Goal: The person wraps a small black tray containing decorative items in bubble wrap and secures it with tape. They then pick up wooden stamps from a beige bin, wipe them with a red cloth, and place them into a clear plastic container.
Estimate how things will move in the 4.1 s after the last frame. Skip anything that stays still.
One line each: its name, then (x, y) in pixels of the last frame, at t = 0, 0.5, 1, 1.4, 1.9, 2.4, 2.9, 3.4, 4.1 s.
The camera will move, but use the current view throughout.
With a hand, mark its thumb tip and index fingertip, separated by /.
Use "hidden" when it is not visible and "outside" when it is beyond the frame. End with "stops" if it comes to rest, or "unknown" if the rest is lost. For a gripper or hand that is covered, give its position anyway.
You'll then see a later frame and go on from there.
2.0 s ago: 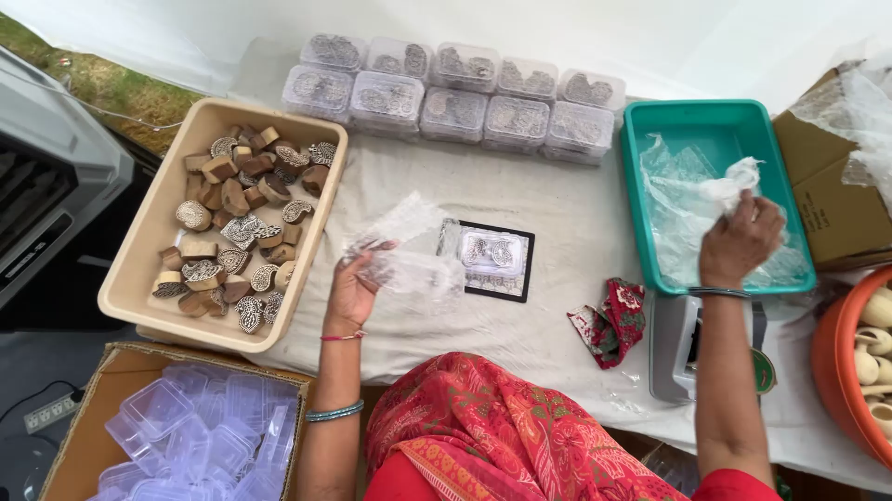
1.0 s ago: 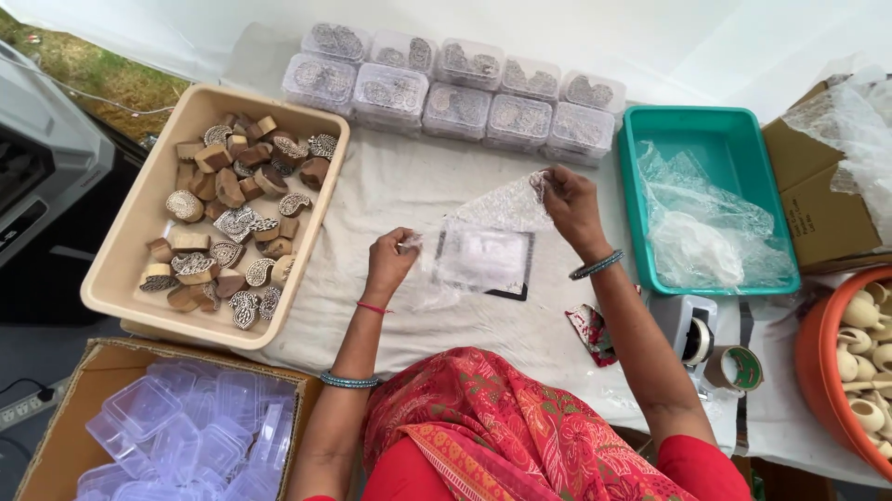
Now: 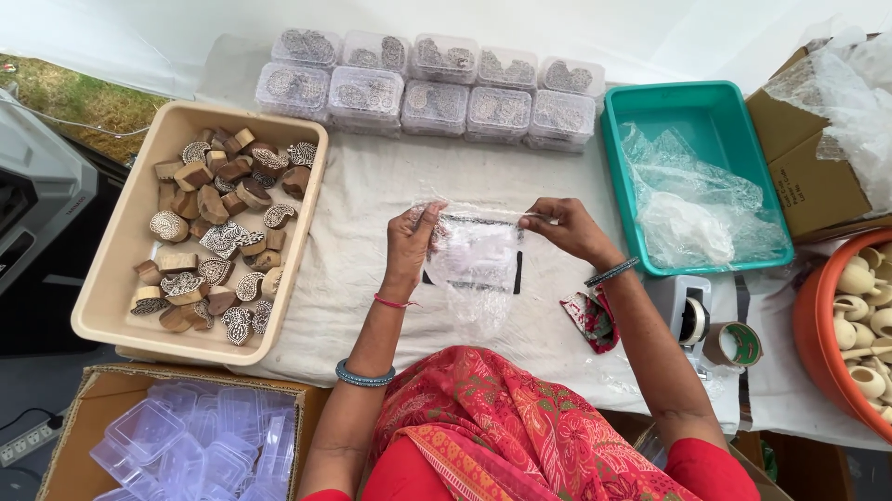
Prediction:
bubble wrap sheet: (477, 257) (470, 251) (469, 233) (488, 225) (498, 178) (480, 214) (433, 214) (429, 221) (474, 226)
left hand: (437, 208)/(446, 209) (413, 197)/(419, 208) (409, 194)/(416, 202) (419, 214)/(423, 216) (412, 157)/(412, 166) (417, 237)/(421, 234) (371, 238)/(391, 225) (383, 251)/(392, 254) (409, 267)/(419, 269)
right hand: (522, 223)/(525, 225) (519, 227)/(520, 224) (532, 203)/(550, 209) (566, 191)/(568, 194) (582, 154)/(590, 168) (531, 157)/(531, 149) (538, 234)/(517, 240) (481, 289)/(488, 258) (567, 228)/(558, 235)

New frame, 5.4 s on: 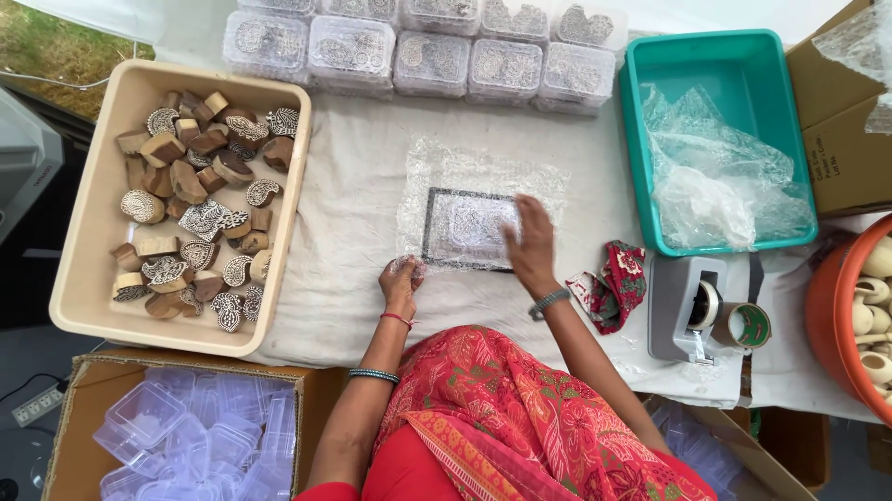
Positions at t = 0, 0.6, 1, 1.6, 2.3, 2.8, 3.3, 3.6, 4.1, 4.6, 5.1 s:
left hand: (412, 258)/(410, 256) (365, 263)/(359, 258) (476, 246)/(472, 190) (459, 268)/(454, 202) (471, 247)/(475, 186) (466, 247)/(464, 193) (465, 244)/(464, 202) (464, 245)/(467, 201) (463, 248)/(463, 188) (465, 246)/(466, 190) (460, 246)/(457, 187)
right hand: (501, 224)/(518, 197) (456, 257)/(468, 205) (470, 256)/(485, 198) (498, 249)/(526, 203) (482, 252)/(503, 191) (484, 253)/(504, 189) (483, 253)/(504, 188) (482, 253)/(503, 189) (492, 255)/(506, 188) (483, 260)/(481, 197) (489, 246)/(489, 210)

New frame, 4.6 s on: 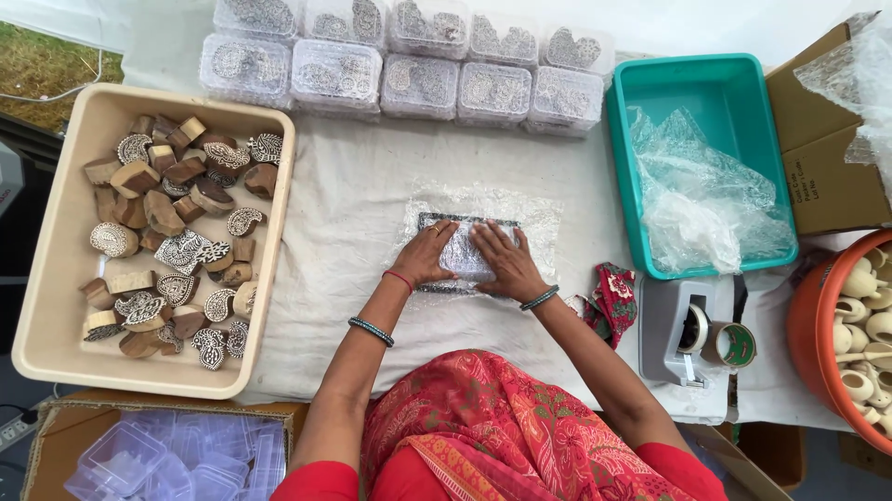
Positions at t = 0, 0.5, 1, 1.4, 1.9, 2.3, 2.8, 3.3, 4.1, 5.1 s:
bubble wrap sheet: (479, 234) (474, 235) (472, 240) (470, 242) (471, 252) (459, 258) (468, 259) (468, 260) (472, 261) (482, 262)
left hand: (456, 278)/(457, 221) (451, 279)/(448, 219) (449, 279)/(449, 221) (445, 279)/(448, 221) (452, 234)/(433, 228) (357, 228)/(346, 218) (459, 229)/(483, 188) (438, 256)/(450, 244) (453, 260)/(467, 242) (462, 262)/(471, 240)
right hand: (474, 292)/(472, 230) (481, 279)/(481, 244) (484, 283)/(491, 233) (485, 290)/(503, 227) (517, 228)/(525, 244) (548, 239)/(563, 228) (500, 257)/(503, 235) (539, 266)/(529, 257) (557, 272)/(552, 262) (470, 281)/(467, 284)

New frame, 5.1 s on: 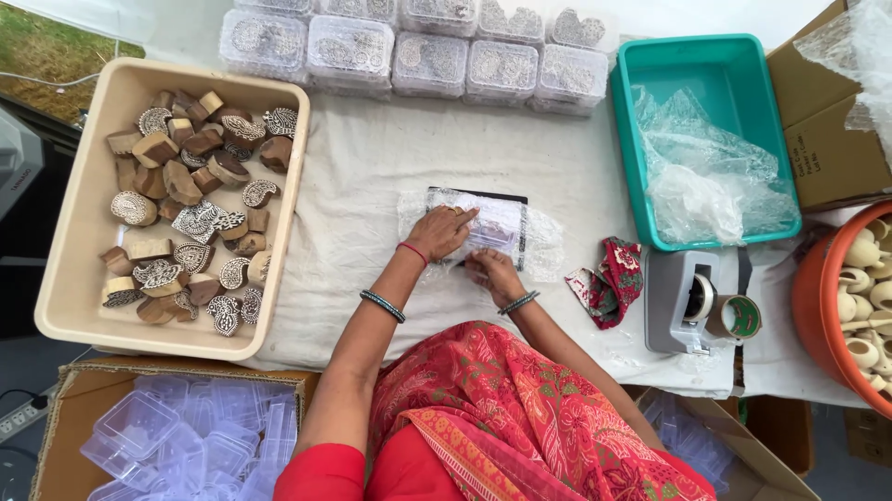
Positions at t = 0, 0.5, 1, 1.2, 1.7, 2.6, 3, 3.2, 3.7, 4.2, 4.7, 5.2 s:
left hand: (465, 230)/(474, 210) (465, 220)/(473, 206) (462, 235)/(470, 207) (460, 215)/(465, 208) (459, 219)/(462, 205) (460, 213)/(460, 206) (366, 188)/(368, 179) (448, 218)/(455, 202) (466, 241)/(471, 217) (461, 247)/(469, 218) (460, 246)/(470, 218) (475, 246)/(470, 221)
right hand: (474, 251)/(471, 255) (463, 267)/(463, 254) (478, 212)/(484, 204) (471, 216)/(476, 210) (474, 215)/(483, 215) (479, 217)/(484, 212) (482, 212)/(487, 210) (479, 210)/(486, 205) (499, 259)/(511, 238) (511, 255)/(501, 237) (517, 256)/(520, 233) (497, 228)/(502, 224)

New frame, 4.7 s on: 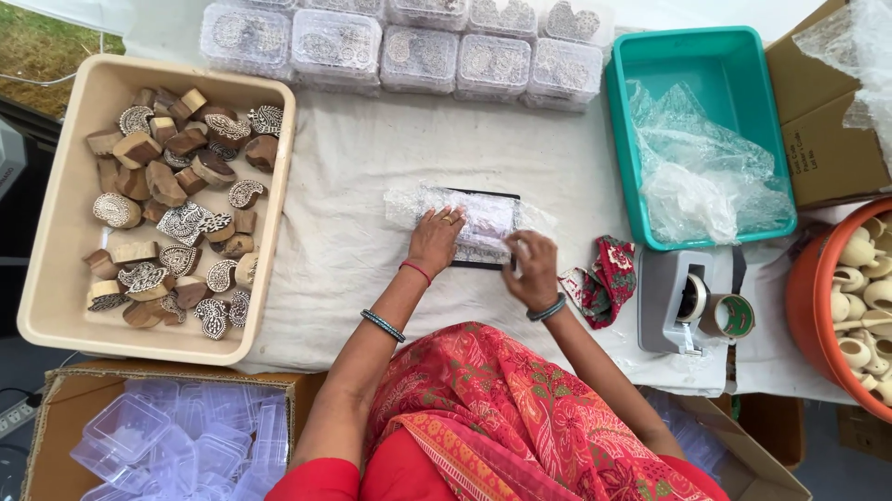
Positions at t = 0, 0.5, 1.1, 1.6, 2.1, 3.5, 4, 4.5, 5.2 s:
left hand: (453, 245)/(464, 217) (469, 246)/(464, 220) (475, 231)/(463, 223) (448, 217)/(453, 205) (417, 219)/(419, 188) (465, 244)/(465, 222) (470, 242)/(470, 211) stops
right hand: (511, 256)/(514, 234) (491, 228)/(496, 224) (506, 214)/(507, 207) (482, 246)/(473, 225) (479, 242)/(471, 222) (484, 240)/(476, 218) (480, 236)/(475, 212) (670, 309)/(674, 305) (701, 318)/(698, 320)

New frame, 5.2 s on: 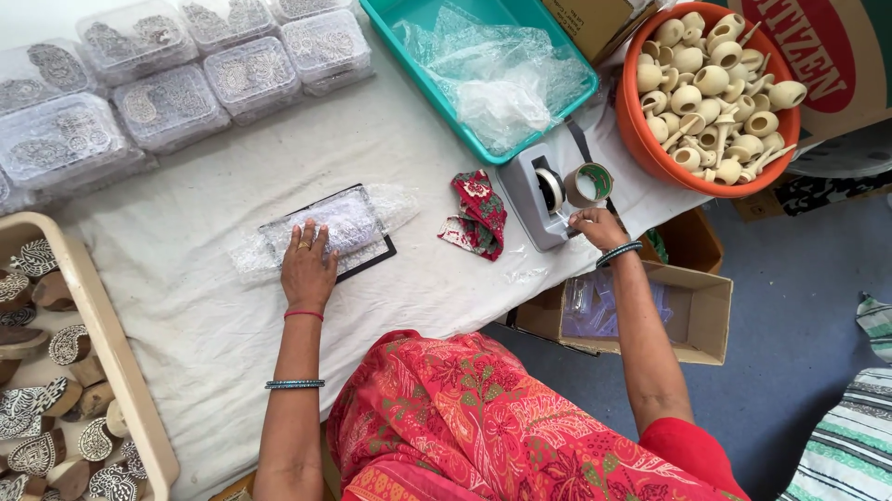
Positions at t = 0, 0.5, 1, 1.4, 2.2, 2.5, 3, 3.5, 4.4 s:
strip of clear tape: (567, 220) (575, 231) (573, 239) (491, 234) (325, 223) (329, 223) (332, 227) hidden hidden
left hand: (336, 250)/(325, 224) (337, 246)/(326, 220) (334, 247)/(324, 221) (334, 255)/(324, 229) (335, 259)/(327, 231) (332, 259)/(325, 230) (332, 259)/(323, 231) (332, 257)/(323, 231) (270, 272)/(248, 282)
right hand: (570, 220)/(569, 223) (585, 234)/(586, 240) (574, 245)/(577, 247) (598, 268)/(606, 264) (333, 226)/(337, 223) (342, 230)/(345, 222) (339, 229)/(334, 213) (339, 179)/(350, 167) (299, 234)/(294, 231)

